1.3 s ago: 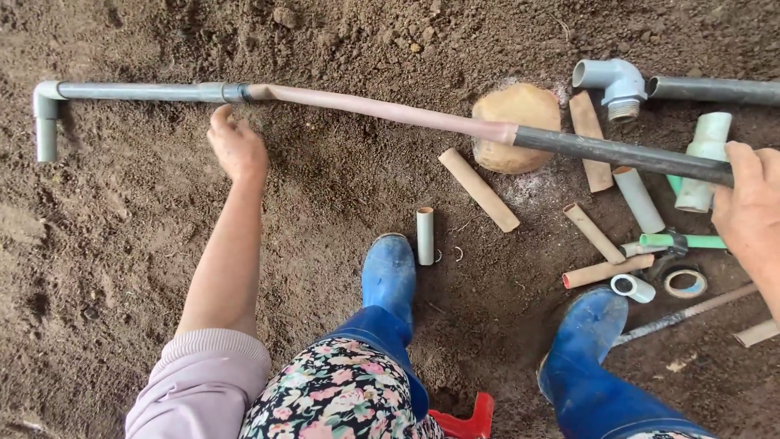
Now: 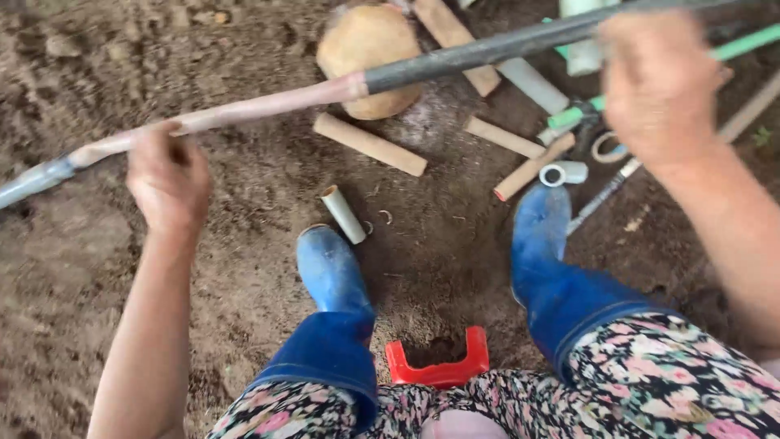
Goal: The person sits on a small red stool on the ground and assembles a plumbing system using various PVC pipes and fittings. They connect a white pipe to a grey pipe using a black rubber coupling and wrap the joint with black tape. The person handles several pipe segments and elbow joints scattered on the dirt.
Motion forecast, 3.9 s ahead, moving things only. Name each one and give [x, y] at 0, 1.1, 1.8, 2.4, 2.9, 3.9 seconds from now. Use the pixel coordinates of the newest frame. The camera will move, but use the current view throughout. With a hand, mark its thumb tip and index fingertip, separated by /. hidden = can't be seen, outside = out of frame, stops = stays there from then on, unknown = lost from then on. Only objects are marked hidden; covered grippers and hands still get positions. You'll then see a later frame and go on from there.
long grey and pink pipe assembly with elbow: [256, 107] [227, 111] stops
black rubber strip: hidden [675, 52] [647, 47] [641, 120] [531, 187] [379, 149]
left hand: [191, 145]/[187, 138] [434, 191]/[425, 185] [411, 195]/[402, 196] [473, 181]/[473, 148] [511, 173]/[525, 122] [428, 156]/[407, 91]
right hand: [597, 48]/[588, 37] [699, 103]/[698, 102] [641, 65]/[655, 42] [636, 118]/[622, 111] [556, 160]/[543, 161] [417, 133]/[410, 135]

